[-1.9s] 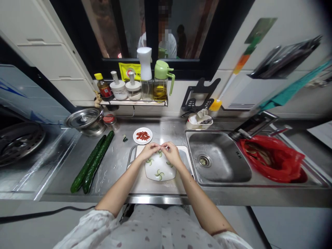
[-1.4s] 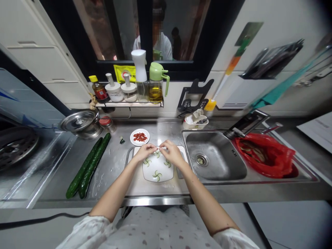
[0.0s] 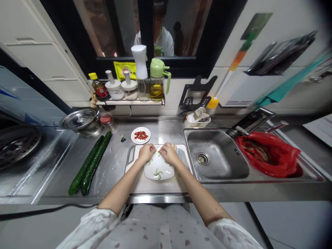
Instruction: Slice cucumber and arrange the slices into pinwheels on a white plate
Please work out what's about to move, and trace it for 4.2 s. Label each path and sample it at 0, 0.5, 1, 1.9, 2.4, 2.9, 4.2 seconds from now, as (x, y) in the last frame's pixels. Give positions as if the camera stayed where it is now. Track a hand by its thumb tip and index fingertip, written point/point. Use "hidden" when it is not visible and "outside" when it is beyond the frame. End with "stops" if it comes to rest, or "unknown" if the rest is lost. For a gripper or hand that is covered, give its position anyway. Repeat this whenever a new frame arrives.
left hand: (155, 150)/(155, 150) (156, 150)/(156, 150) (156, 150)/(156, 150) (155, 149)/(156, 150) (148, 150)/(148, 150) (138, 139)/(138, 141) (149, 140)/(149, 141)
right hand: (160, 150)/(161, 151) (160, 151)/(160, 152) (160, 151)/(160, 152) (161, 150)/(161, 151) (165, 157)/(165, 158) (168, 161)/(167, 163) (170, 161)/(169, 164)

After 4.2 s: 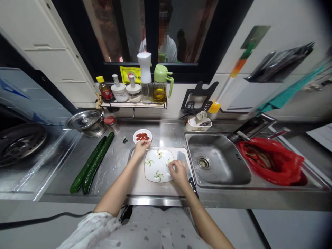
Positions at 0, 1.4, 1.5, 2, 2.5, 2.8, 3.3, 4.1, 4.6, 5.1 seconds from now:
red goji berry: (148, 142) (162, 157) (163, 159) (167, 163) (169, 163) stops
left hand: (150, 142)/(150, 143) (162, 157)/(163, 157) (163, 158)/(162, 158) (166, 161)/(165, 162) (168, 162)/(166, 163) (168, 162)/(167, 163) (168, 162)/(167, 163) (168, 161)/(167, 163) (159, 156)/(158, 158) (138, 144)/(138, 144)

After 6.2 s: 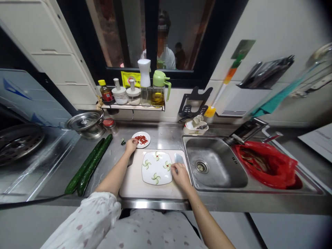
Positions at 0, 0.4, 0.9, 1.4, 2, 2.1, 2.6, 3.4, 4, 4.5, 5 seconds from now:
red goji berry: hidden hidden (141, 142) (154, 154) (157, 169) (157, 169) (158, 168) (156, 172) (156, 177) stops
left hand: (137, 142)/(138, 141) (138, 142)/(138, 140) (141, 141)/(142, 138) (154, 155)/(154, 147) (158, 171)/(160, 161) (158, 171)/(160, 161) (160, 168)/(158, 170) (155, 172)/(156, 172) (151, 172)/(151, 171) (152, 177)/(152, 177) (154, 177)/(152, 177)
right hand: (173, 167)/(171, 169) (171, 166)/(169, 168) (171, 164)/(169, 166) (162, 156)/(159, 155) (159, 169)/(158, 171) (159, 170)/(159, 171) (160, 167)/(159, 169) (157, 172)/(156, 172) (157, 175)/(157, 176) stops

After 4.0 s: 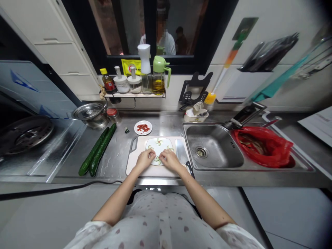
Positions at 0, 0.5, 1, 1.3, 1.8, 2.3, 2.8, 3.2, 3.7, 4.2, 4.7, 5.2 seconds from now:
left hand: (155, 155)/(155, 154) (156, 159)/(156, 159) (157, 159)/(156, 160) (157, 159)/(157, 159) (157, 158)/(158, 160) (157, 158)/(157, 160) (154, 157)/(155, 156) (155, 160)/(155, 158) (136, 143)/(137, 143) (137, 133)/(137, 132) (140, 132)/(140, 133) (141, 131)/(141, 133)
right hand: (161, 157)/(160, 158) (160, 158)/(160, 160) (160, 159)/(160, 160) (161, 158)/(160, 159) (161, 158)/(161, 159) (160, 158)/(160, 160) (161, 160)/(161, 161) (160, 161)/(161, 162) (178, 154)/(177, 156) (179, 155)/(178, 158) stops

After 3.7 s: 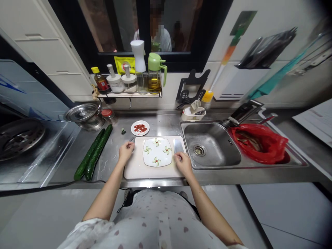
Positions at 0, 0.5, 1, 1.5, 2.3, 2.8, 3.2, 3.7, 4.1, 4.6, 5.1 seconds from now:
left hand: (133, 144)/(134, 144) (134, 134)/(134, 133) (137, 133)/(137, 133) (138, 132)/(138, 133) (151, 152)/(152, 154) (151, 156)/(152, 157) (143, 150)/(143, 149) (143, 148)/(144, 148) (144, 149)/(145, 148) stops
right hand: (176, 155)/(175, 157) (177, 156)/(176, 158) (178, 157)/(177, 160) (178, 157)/(178, 160) (156, 153)/(155, 154) (154, 156)/(154, 158) (153, 148)/(153, 150) (149, 148)/(150, 149) stops

